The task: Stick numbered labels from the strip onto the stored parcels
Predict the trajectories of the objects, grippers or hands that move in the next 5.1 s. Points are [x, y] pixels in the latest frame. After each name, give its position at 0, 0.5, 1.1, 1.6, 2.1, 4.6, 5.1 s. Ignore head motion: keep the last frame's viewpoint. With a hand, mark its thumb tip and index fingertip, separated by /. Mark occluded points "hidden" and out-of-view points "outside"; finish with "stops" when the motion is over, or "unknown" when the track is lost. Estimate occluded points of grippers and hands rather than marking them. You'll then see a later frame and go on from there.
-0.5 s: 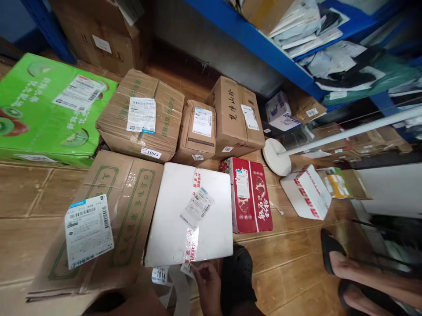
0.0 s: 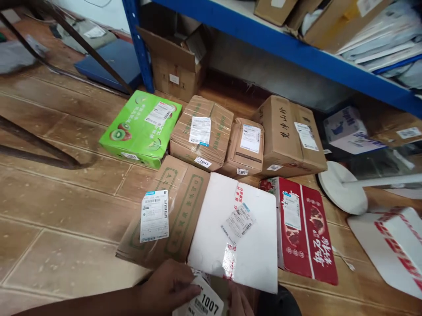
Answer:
strip of numbered labels: [201, 301] [182, 304] [181, 300] outside outside hidden hidden
white label 1007: [207, 304] [182, 281] [181, 273] [150, 294] [148, 278] hidden hidden
white label 1002: hidden [179, 314] [181, 306] outside hidden hidden hidden
left hand: [202, 288]/[191, 306] [176, 272]/[174, 293] [174, 270]/[177, 280] [150, 294]/[155, 284] [137, 300]/[130, 307] unknown

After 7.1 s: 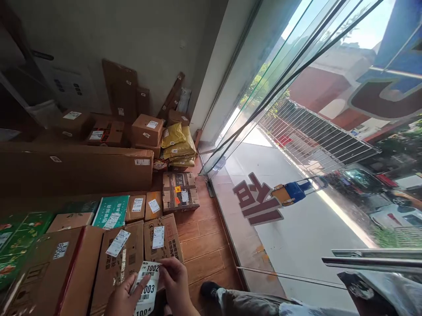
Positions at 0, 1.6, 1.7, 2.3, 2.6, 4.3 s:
strip of numbered labels: [147, 288] [165, 242] [165, 242] [159, 228] [152, 234] [136, 247]
white label 1003: [146, 290] hidden hidden [160, 221] [153, 225] hidden
white label 1004: hidden [167, 244] [167, 244] [159, 229] [153, 232] [139, 236]
white label 1005: hidden hidden hidden [159, 234] [151, 238] hidden
left hand: [150, 271]/[148, 277] [163, 238]/[161, 243] [163, 238]/[161, 243] [157, 223]/[157, 230] [152, 226]/[152, 230] [137, 236]/[135, 242]
right hand: [158, 266]/[158, 265] [187, 207]/[187, 209] [187, 206]/[186, 209] [158, 219]/[159, 221] [155, 222]/[155, 224] [150, 216]/[152, 215]

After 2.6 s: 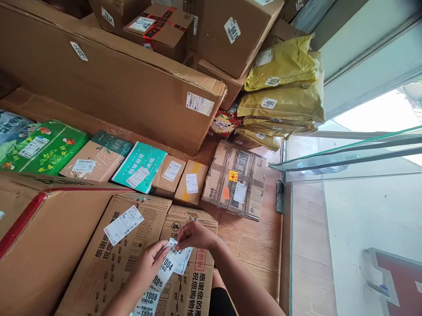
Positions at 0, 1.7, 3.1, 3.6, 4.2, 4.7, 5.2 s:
strip of numbered labels: [162, 274] [137, 254] [138, 248] [137, 247] [54, 237] [40, 252] [93, 255]
white label 1004: [167, 264] [151, 233] hidden hidden hidden hidden hidden
white label 1005: [157, 282] hidden [144, 222] [143, 223] hidden hidden [100, 229]
white label 1006: hidden hidden [143, 230] [142, 230] hidden hidden [101, 250]
white label 1007: hidden hidden [141, 239] [140, 239] [101, 241] [43, 244] [96, 270]
left hand: [170, 246]/[169, 252] [147, 231]/[142, 239] [139, 226]/[137, 229] [136, 224]/[136, 228] [57, 200]/[60, 203] [38, 225]/[50, 226] [95, 238]/[110, 239]
right hand: [176, 254]/[178, 244] [180, 196]/[183, 196] [163, 196]/[165, 195] [160, 192]/[163, 190] [123, 211]/[137, 200] [121, 211]/[134, 200] [90, 227]/[105, 221]

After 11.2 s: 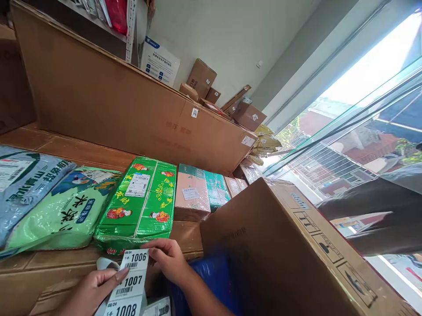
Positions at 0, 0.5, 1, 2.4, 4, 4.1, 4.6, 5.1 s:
strip of numbered labels: [131, 283] [140, 283] [147, 281] [131, 307] [131, 306] [131, 306] [135, 308] [133, 301]
white label 1006: [135, 259] [147, 256] [154, 253] [186, 218] [187, 219] [187, 219] [188, 216] [192, 214]
white label 1007: hidden hidden hidden [136, 292] [138, 291] [138, 291] [141, 290] [139, 284]
right hand: [147, 246]/[141, 251] [154, 260]/[156, 239] [166, 247]/[164, 245] [195, 207]/[192, 215] [195, 208]/[192, 216] [195, 208]/[192, 216] [197, 208]/[192, 214] [197, 207]/[198, 209]

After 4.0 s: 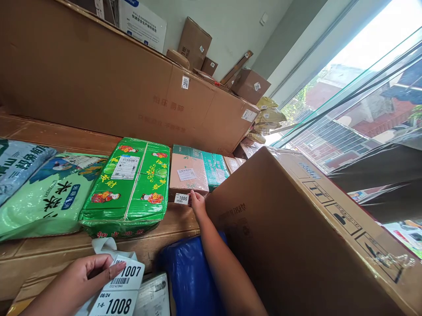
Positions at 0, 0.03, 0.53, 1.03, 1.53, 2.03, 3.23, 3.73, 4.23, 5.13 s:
strip of numbered labels: [120, 288] [120, 288] [120, 291] [117, 286] [109, 291] [111, 291] [115, 288] [93, 305] outside hidden
white label 1007: [127, 273] [127, 273] [127, 273] [123, 268] [112, 275] [115, 276] [119, 276] [108, 267] outside hidden
left hand: [123, 262]/[101, 282] [123, 261]/[101, 282] [125, 261]/[102, 283] [120, 257]/[100, 280] [108, 263]/[90, 287] [111, 263]/[92, 288] [115, 264]/[94, 287] [105, 262]/[92, 284] outside unknown
right hand: [190, 188]/[187, 196] [190, 188]/[187, 196] [193, 188]/[188, 195] [194, 188]/[195, 190] [191, 194]/[194, 194] [192, 193]/[195, 194] [194, 191]/[196, 193] [113, 257]/[115, 249] outside [101, 236]/[113, 242]

